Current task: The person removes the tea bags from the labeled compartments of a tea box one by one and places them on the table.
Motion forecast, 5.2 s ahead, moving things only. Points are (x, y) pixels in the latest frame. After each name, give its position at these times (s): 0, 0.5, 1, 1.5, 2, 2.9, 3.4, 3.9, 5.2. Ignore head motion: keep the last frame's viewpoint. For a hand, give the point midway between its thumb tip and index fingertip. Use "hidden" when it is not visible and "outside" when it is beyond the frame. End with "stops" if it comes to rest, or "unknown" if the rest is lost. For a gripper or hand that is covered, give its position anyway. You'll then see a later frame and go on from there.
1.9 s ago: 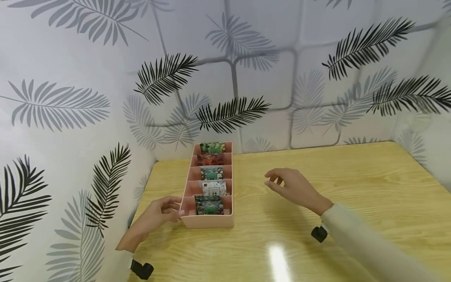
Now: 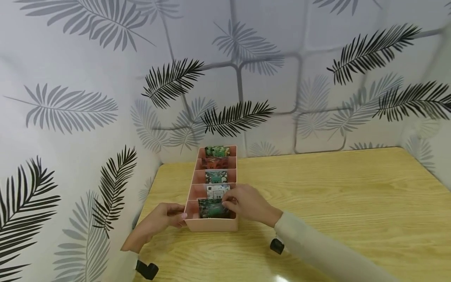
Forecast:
dark tea bag with green label: (213, 207) (219, 202) (230, 191) (247, 184) (252, 177) (263, 171) (263, 173) (266, 173) (268, 174)
right hand: (223, 199) (228, 187) (238, 175) (254, 169) (259, 163) (267, 159) (268, 161) (270, 162) (266, 162)

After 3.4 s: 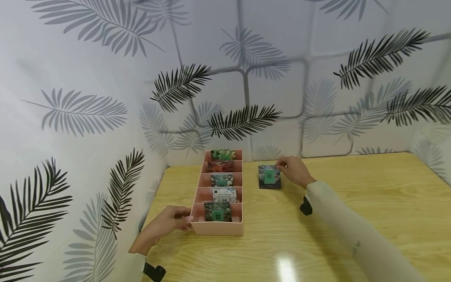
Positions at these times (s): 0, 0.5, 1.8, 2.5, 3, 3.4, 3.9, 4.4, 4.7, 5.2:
right hand: (273, 165) (276, 166) (272, 165) (252, 175) (235, 191) (228, 201) (228, 203) (228, 201) (229, 205) (225, 208)

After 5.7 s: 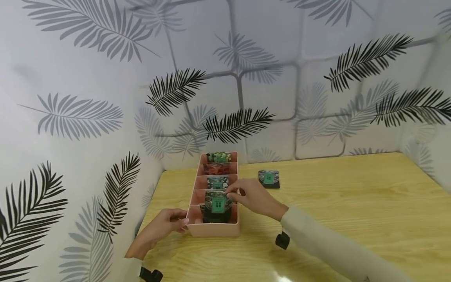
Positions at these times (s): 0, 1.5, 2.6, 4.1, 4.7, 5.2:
dark tea bag with green label: (218, 206) (255, 180) (281, 176) (294, 177) stops
right hand: (228, 191) (263, 168) (284, 165) (294, 165) (293, 164) (290, 162)

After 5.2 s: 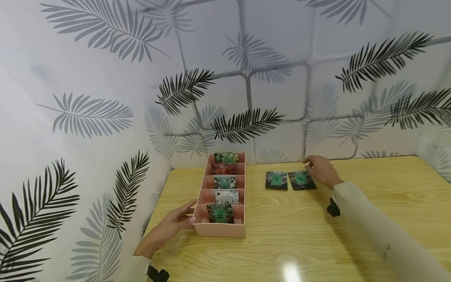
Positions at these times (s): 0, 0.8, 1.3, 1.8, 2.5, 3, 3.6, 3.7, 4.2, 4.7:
dark tea bag with green label: (221, 214) (221, 214) (221, 214) (221, 214) (220, 215) (219, 215) (224, 206) (226, 203) (240, 190) (258, 183)
right hand: (299, 163) (265, 173) (242, 186) (232, 196) (227, 206) (226, 206) (232, 193) (234, 190) (249, 178) (266, 173)

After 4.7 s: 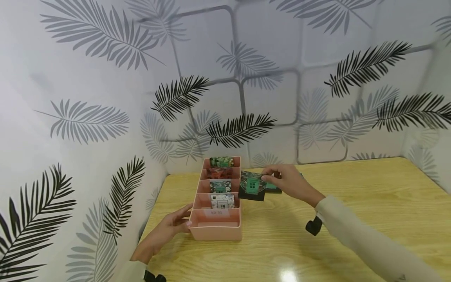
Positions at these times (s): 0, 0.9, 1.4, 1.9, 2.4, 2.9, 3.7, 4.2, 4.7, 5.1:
dark tea bag with green label: (252, 186) (288, 182) (308, 184) (322, 184) (322, 181) stops
right hand: (260, 175) (293, 172) (309, 171) (319, 170) (318, 168) (317, 169) (313, 165) (291, 165) (268, 168) (249, 175)

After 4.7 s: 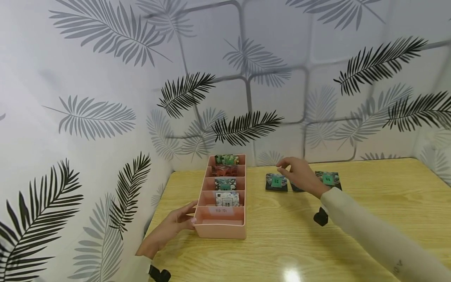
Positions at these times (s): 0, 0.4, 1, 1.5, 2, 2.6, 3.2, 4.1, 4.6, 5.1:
white and black tea bag: (228, 200) (228, 200) (228, 200) (226, 199) (223, 201) (223, 200) (226, 191) (255, 182) (274, 183) (296, 183)
right hand: (274, 167) (255, 174) (236, 194) (234, 193) (231, 196) (231, 194) (235, 182) (263, 172) (282, 173) (302, 173)

